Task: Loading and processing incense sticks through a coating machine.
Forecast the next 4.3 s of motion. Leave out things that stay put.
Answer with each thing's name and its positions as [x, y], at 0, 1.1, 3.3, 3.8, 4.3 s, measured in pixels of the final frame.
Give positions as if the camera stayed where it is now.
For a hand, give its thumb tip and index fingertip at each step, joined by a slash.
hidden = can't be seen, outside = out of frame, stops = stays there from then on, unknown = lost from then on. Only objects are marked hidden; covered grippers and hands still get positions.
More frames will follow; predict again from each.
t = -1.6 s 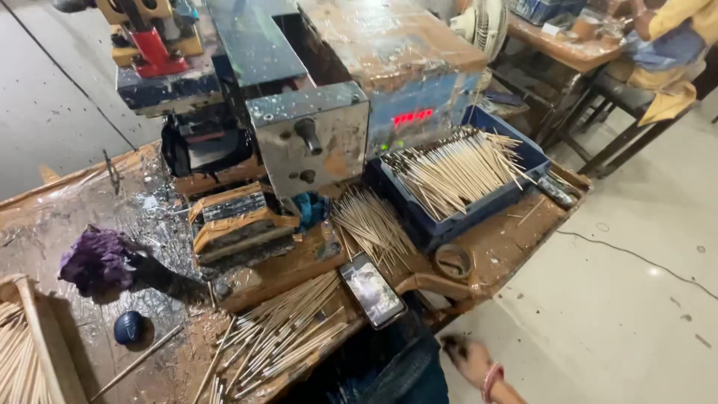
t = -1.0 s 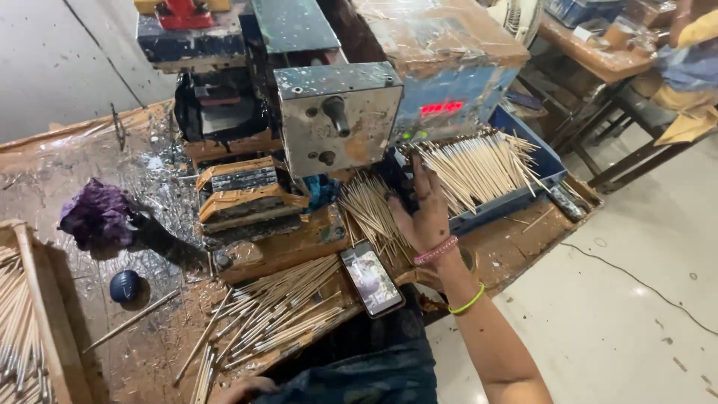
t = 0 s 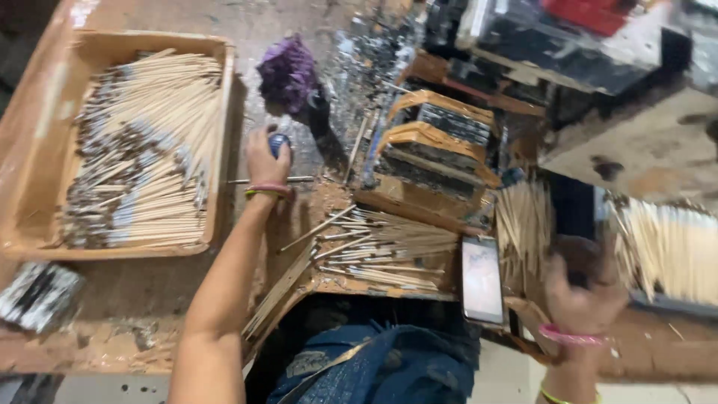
brown tape roll: [576, 258] [546, 305] hidden hidden hidden
bundle of wooden sticks: hidden hidden [153, 80] [160, 72] [138, 64]
left hand: [287, 148]/[275, 129] [541, 293]/[583, 298] [211, 129]/[171, 95] [179, 118]/[163, 84] [137, 86]/[130, 76]
right hand: [562, 255]/[603, 233] [645, 385]/[626, 328] unknown

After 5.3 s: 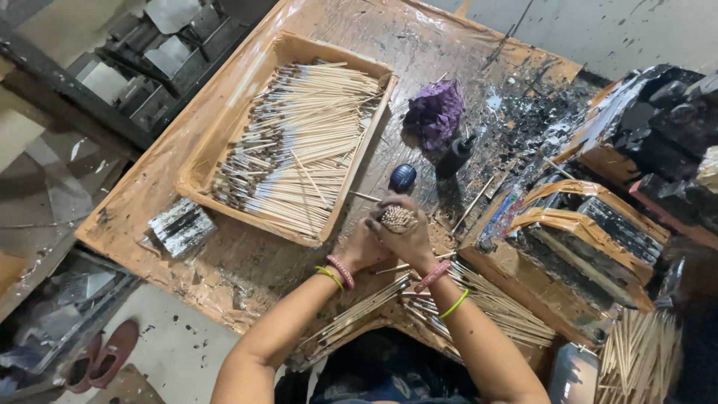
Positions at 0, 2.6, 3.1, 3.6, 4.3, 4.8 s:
bundle of wooden sticks: [397, 219] hidden [405, 123] [401, 185] [393, 198] [389, 182]
single wooden stick: hidden hidden hidden hidden [473, 235] [457, 197]
right hand: [371, 227]/[382, 203] outside outside outside outside outside

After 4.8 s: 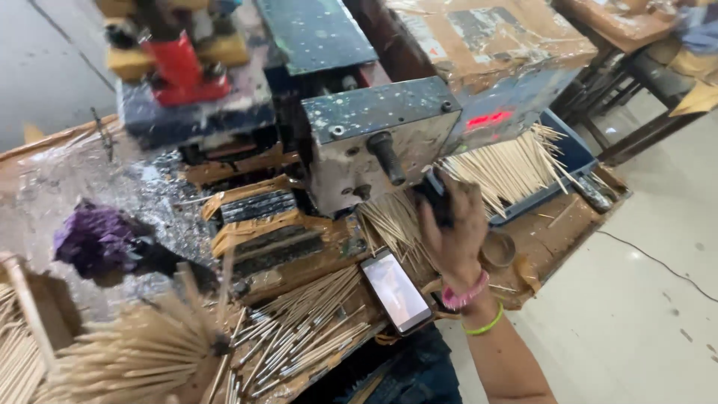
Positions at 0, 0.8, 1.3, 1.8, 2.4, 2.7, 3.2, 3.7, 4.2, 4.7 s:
bundle of wooden sticks: [140, 353] [153, 176] [179, 168] [135, 298] [162, 239] [144, 182] [149, 176] [106, 303] [166, 244] [166, 169]
single wooden stick: [224, 286] [257, 200] [243, 204] [409, 223] hidden hidden hidden hidden hidden hidden
single wooden stick: hidden hidden hidden hidden [278, 253] [258, 200] [240, 210] hidden hidden hidden
single wooden stick: hidden hidden hidden hidden hidden hidden hidden hidden [282, 259] [246, 208]
left hand: [264, 363]/[269, 343] [201, 220]/[195, 208] [209, 212]/[211, 204] [182, 317]/[197, 321] [213, 278]/[212, 254] [204, 213]/[195, 205] [204, 210]/[202, 205] [201, 309]/[200, 307] [220, 283]/[217, 261] [212, 209]/[207, 197]
right hand: [418, 209]/[434, 179] [318, 196]/[287, 191] [334, 208]/[325, 193] [407, 232]/[409, 216] [340, 245]/[324, 234] [328, 208]/[306, 194] [336, 231]/[321, 210] [425, 250]/[422, 227] [343, 251]/[328, 241] [338, 218]/[326, 206]

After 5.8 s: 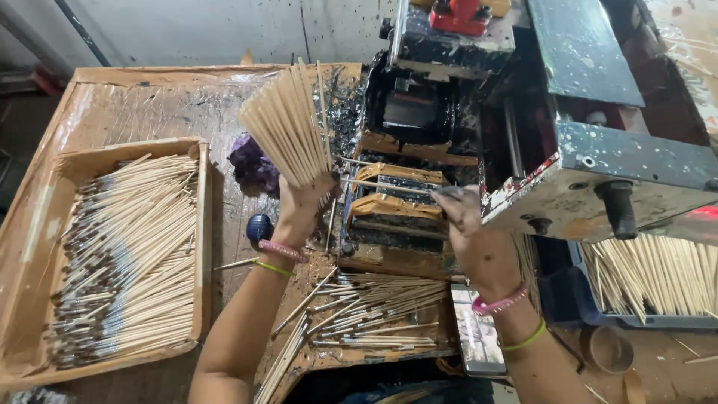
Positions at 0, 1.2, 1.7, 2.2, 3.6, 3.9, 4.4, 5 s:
bundle of wooden sticks: [288, 129] [272, 126] [323, 264] [307, 122] [379, 257] [306, 136] [325, 118] [269, 171]
single wooden stick: hidden hidden [372, 267] [388, 180] hidden hidden hidden hidden
single wooden stick: hidden hidden hidden hidden [424, 275] [402, 193] [386, 174] [526, 249]
single wooden stick: hidden hidden [229, 298] [245, 268] stops
left hand: [331, 179]/[329, 172] [310, 172]/[310, 169] [318, 308]/[323, 280] [338, 173]/[335, 164] [361, 297]/[369, 260] [335, 191]/[336, 177] [347, 166]/[348, 155] [313, 214]/[311, 211]
right hand: [450, 220]/[436, 198] [447, 222]/[440, 202] [393, 250]/[380, 238] [448, 206]/[425, 184] [468, 272]/[463, 255] [451, 219]/[439, 199] [454, 216]/[444, 187] [520, 255]/[524, 245]

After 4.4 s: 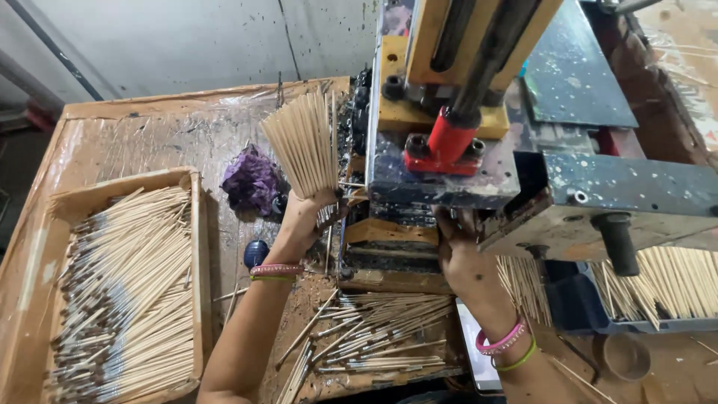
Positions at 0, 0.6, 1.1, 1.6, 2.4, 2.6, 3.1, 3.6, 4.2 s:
bundle of wooden sticks: [305, 146] [252, 206] [326, 230] [312, 133] [264, 197] [296, 259] [291, 177] [312, 134] [270, 182]
single wooden stick: [376, 200] [533, 272] hidden hidden hidden hidden hidden hidden hidden
single wooden stick: hidden hidden [417, 279] [395, 188] [524, 261] hidden hidden hidden hidden
single wooden stick: hidden hidden hidden hidden hidden [353, 253] [396, 228] [393, 188] [458, 222]
left hand: [333, 194]/[334, 182] [304, 246]/[302, 242] [346, 289]/[353, 252] [342, 180]/[341, 171] [317, 238]/[304, 225] [338, 300]/[338, 281] [324, 234]/[325, 215] [338, 182]/[338, 171] [317, 221]/[313, 217]
right hand: [452, 239]/[440, 209] [527, 279]/[531, 267] [475, 276]/[469, 264] [461, 218]/[443, 194] [526, 275]/[528, 264] [523, 290]/[528, 270] [453, 241]/[443, 227] [451, 224]/[442, 200] [512, 259]/[513, 244]

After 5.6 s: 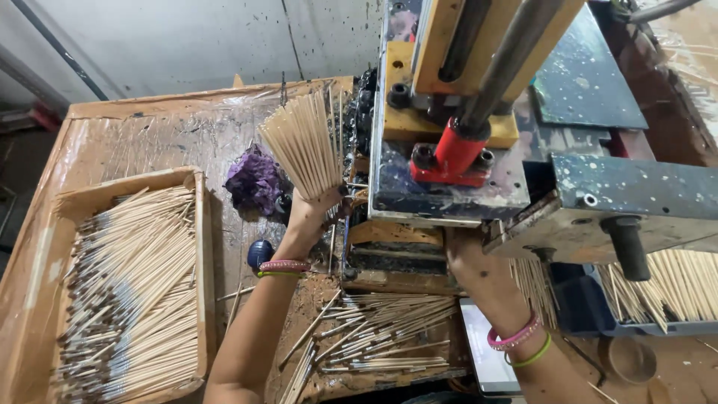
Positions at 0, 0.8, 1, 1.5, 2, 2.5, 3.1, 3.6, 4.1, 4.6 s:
bundle of wooden sticks: [305, 146] [405, 299] [345, 246] [315, 140] [308, 151] [348, 303] [314, 155] [315, 154] [266, 225] [393, 278]
single wooden stick: hidden [447, 305] [432, 294] [403, 194] [374, 196] hidden hidden hidden hidden hidden
single wooden stick: hidden hidden hidden hidden hidden [413, 295] [405, 209] [373, 205] [541, 287] hidden
left hand: [339, 192]/[338, 181] [383, 336]/[397, 307] [358, 304]/[363, 275] [347, 184]/[347, 177] [347, 199]/[344, 188] [356, 346]/[361, 327] [347, 208]/[342, 193] [347, 201]/[347, 190] [315, 264]/[309, 257] [386, 333]/[399, 291]
right hand: [458, 257]/[447, 235] [488, 310]/[483, 283] [487, 287]/[480, 275] [467, 222]/[448, 198] [478, 250]/[470, 239] [518, 325]/[518, 297] [479, 231]/[453, 209] [476, 247]/[464, 222] [541, 294]/[545, 283] [492, 302]/[482, 289]

